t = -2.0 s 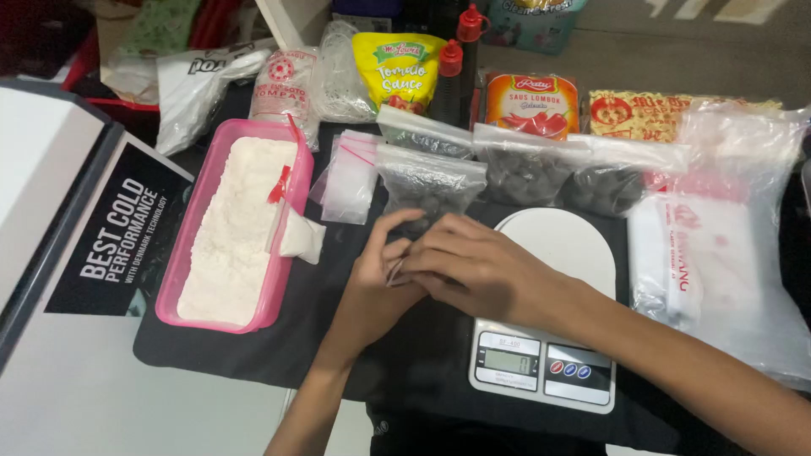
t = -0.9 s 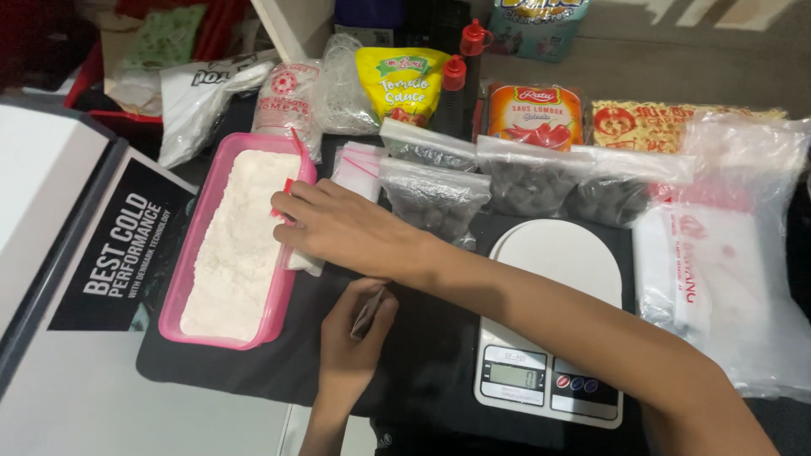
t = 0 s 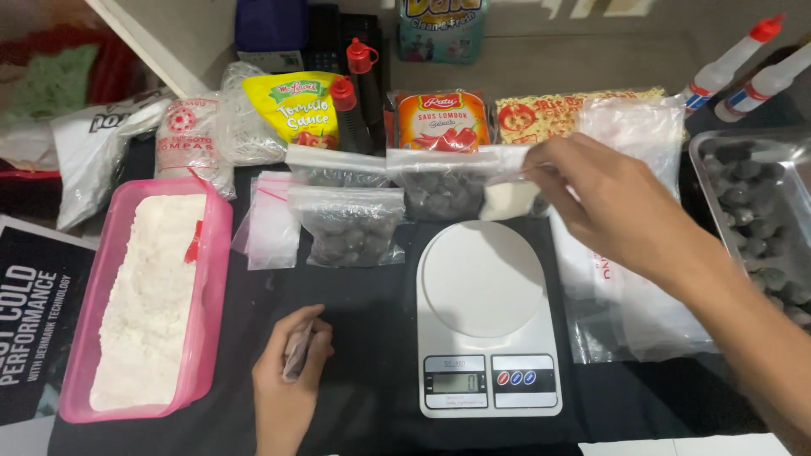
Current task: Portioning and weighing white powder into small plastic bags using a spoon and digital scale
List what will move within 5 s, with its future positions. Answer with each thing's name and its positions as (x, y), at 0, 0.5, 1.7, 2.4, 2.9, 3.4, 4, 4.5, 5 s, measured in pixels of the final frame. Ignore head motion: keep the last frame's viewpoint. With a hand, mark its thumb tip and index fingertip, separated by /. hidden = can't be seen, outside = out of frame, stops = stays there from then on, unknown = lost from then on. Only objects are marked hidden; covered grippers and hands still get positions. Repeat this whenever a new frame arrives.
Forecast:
small sealed bag of white powder: (511, 198) (420, 216) (414, 220) stops
pink container of white powder: (148, 299) (148, 299) (163, 295) (163, 309) (273, 330) (285, 343) (285, 338) (268, 348) (268, 348)
small clear open zip bag: (298, 351) (294, 354) (80, 312) (80, 350) (237, 415) (293, 438) (288, 447) (274, 352) (339, 305)
left hand: (324, 334)/(321, 313) (321, 336)/(318, 313) (98, 302)/(82, 290) (110, 337)/(104, 336) (276, 383)/(257, 402) (314, 393)/(295, 407) (316, 397)/(299, 417) (324, 331)/(270, 267) (371, 321)/(360, 222)
right hand: (535, 179)/(537, 175) (434, 195)/(437, 193) (207, 295)/(260, 317) (201, 297)/(244, 308) (286, 282)/(323, 286) (286, 292)/(321, 291) (293, 289)/(311, 275) (311, 259)/(306, 240) (367, 317)/(353, 297)

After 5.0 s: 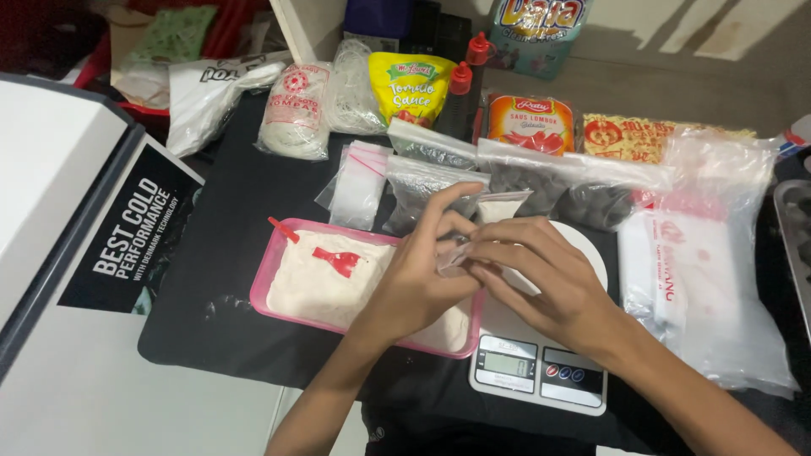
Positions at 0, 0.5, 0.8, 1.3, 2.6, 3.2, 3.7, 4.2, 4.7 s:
small clear open zip bag: (452, 257) (452, 252) (454, 255) (447, 244) (275, 258) (320, 263) (354, 282) (361, 285) (360, 284)
small red plastic spoon: (337, 260) (337, 260) (337, 260) (337, 260) hidden hidden (423, 265) (418, 274) (411, 273)
left hand: (477, 277)/(483, 189) (487, 278)/(482, 193) (460, 266)/(476, 225) (454, 250)/(473, 224) (293, 265)/(267, 237) (345, 279)/(318, 234) (376, 294)/(368, 249) (379, 303)/(375, 256) (380, 301)/(371, 261)
right hand: (475, 272)/(472, 251) (461, 267)/(457, 250) (473, 269)/(459, 243) (467, 265)/(451, 231) (322, 250)/(315, 246) (375, 271)/(383, 267) (447, 258)/(438, 263) (425, 273)/(415, 276) (423, 261)/(413, 264)

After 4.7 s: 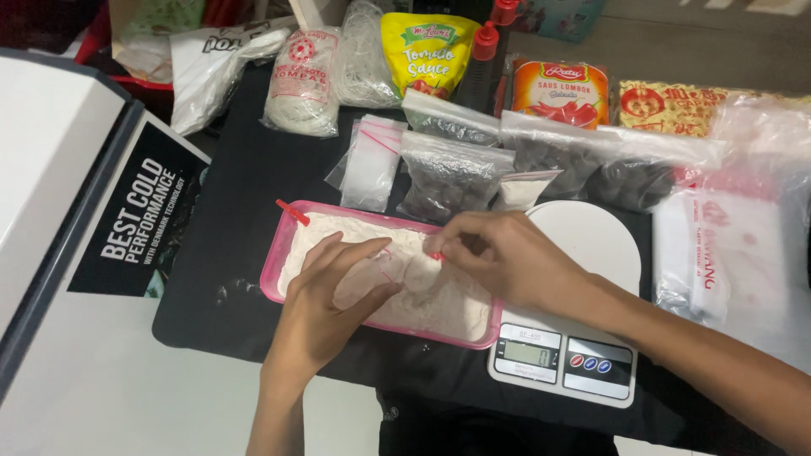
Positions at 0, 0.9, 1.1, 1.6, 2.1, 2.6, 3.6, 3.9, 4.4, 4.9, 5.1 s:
small clear open zip bag: (374, 272) (384, 274) (385, 274) (391, 275) (398, 278) (404, 279) (399, 271) (407, 275) stops
left hand: (395, 291)/(384, 248) (415, 296)/(406, 240) (415, 296)/(402, 238) (416, 298)/(405, 238) (425, 297)/(414, 238) (432, 292)/(415, 235) (433, 291)/(409, 235) (432, 284)/(421, 244) (433, 287)/(417, 230) (392, 272)/(412, 258) (394, 272)/(411, 263)
right hand: (441, 249)/(430, 252) (449, 236)/(436, 243) (442, 245)/(426, 248) (436, 256)/(426, 256) (432, 264)/(421, 261) (446, 283)/(429, 271) (459, 287)/(433, 275) (466, 289)/(450, 262) (442, 265)/(431, 280) (442, 296)/(426, 281) (446, 300)/(425, 278)

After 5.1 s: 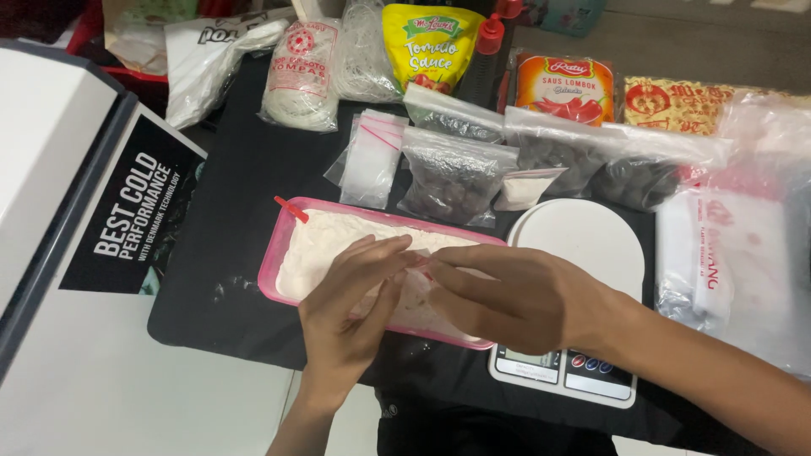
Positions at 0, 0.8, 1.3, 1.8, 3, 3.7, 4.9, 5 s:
small clear open zip bag: (411, 276) (398, 282) (360, 249) (350, 235) (387, 259) (398, 271) (410, 270) (411, 270)
small red plastic spoon: (422, 263) (410, 268) (449, 234) hidden (456, 249) (444, 244) (438, 251) (437, 251)
left hand: (396, 271)/(414, 262) (431, 292)/(416, 241) (384, 253)/(368, 216) (346, 235)/(378, 221) (402, 279)/(392, 227) (421, 295)/(407, 236) (430, 295)/(419, 233) (428, 293)/(420, 231)
right hand: (450, 300)/(427, 277) (459, 276)/(438, 270) (488, 248)/(480, 224) (468, 283)/(449, 273) (486, 246)/(474, 230) (473, 248)/(464, 236) (454, 257)/(452, 244) (452, 260)/(451, 244)

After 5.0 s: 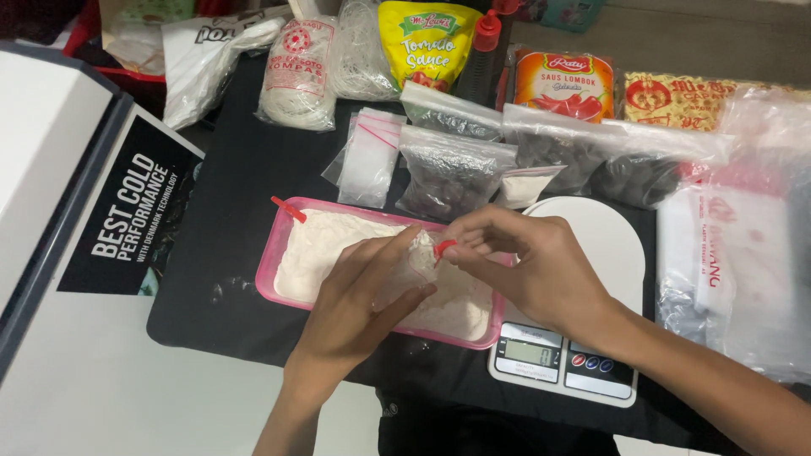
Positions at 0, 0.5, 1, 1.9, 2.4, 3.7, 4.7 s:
small clear open zip bag: (408, 270) (401, 268) (391, 278) (397, 253) (409, 270) hidden (407, 260)
small red plastic spoon: (435, 251) (425, 256) (413, 262) (453, 251) (446, 277) stops
left hand: (426, 293)/(417, 231) (417, 283)/(407, 227) (420, 291)/(397, 221) (400, 279)/(386, 221) (422, 288)/(410, 238) (354, 257)/(353, 283) (404, 277)/(406, 257)
right hand: (449, 260)/(448, 243) (446, 268)/(424, 260) (455, 281)/(436, 261) (489, 255)/(478, 239) (437, 256)/(463, 266) (428, 237)/(447, 242) (408, 239)/(443, 237)

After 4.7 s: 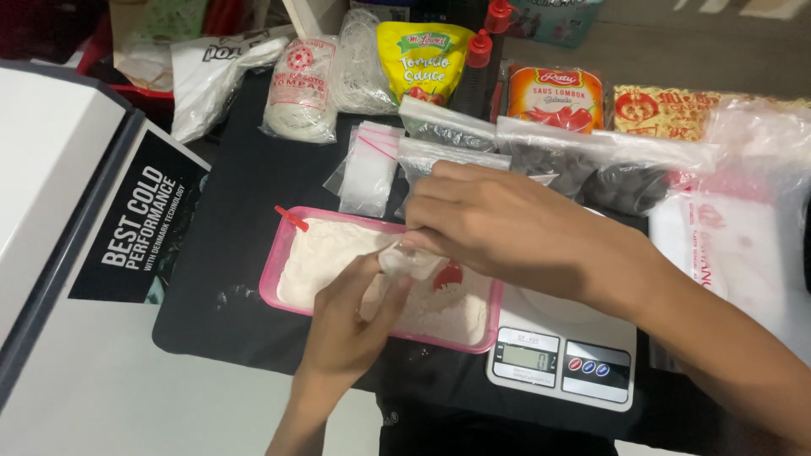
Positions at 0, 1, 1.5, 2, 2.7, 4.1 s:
small clear open zip bag: (405, 262) (383, 250) (382, 252) (395, 251) (395, 241) (397, 259)
left hand: (403, 280)/(405, 261) (363, 260)/(372, 270) (360, 256)/(369, 254) (376, 263)/(378, 255) (429, 283)/(403, 235) (436, 287)/(384, 219)
right hand: (406, 242)/(439, 240) (417, 250)/(411, 249) (414, 246)/(419, 253) (414, 251)/(420, 252) (406, 236)/(408, 233) (434, 260)/(412, 258)

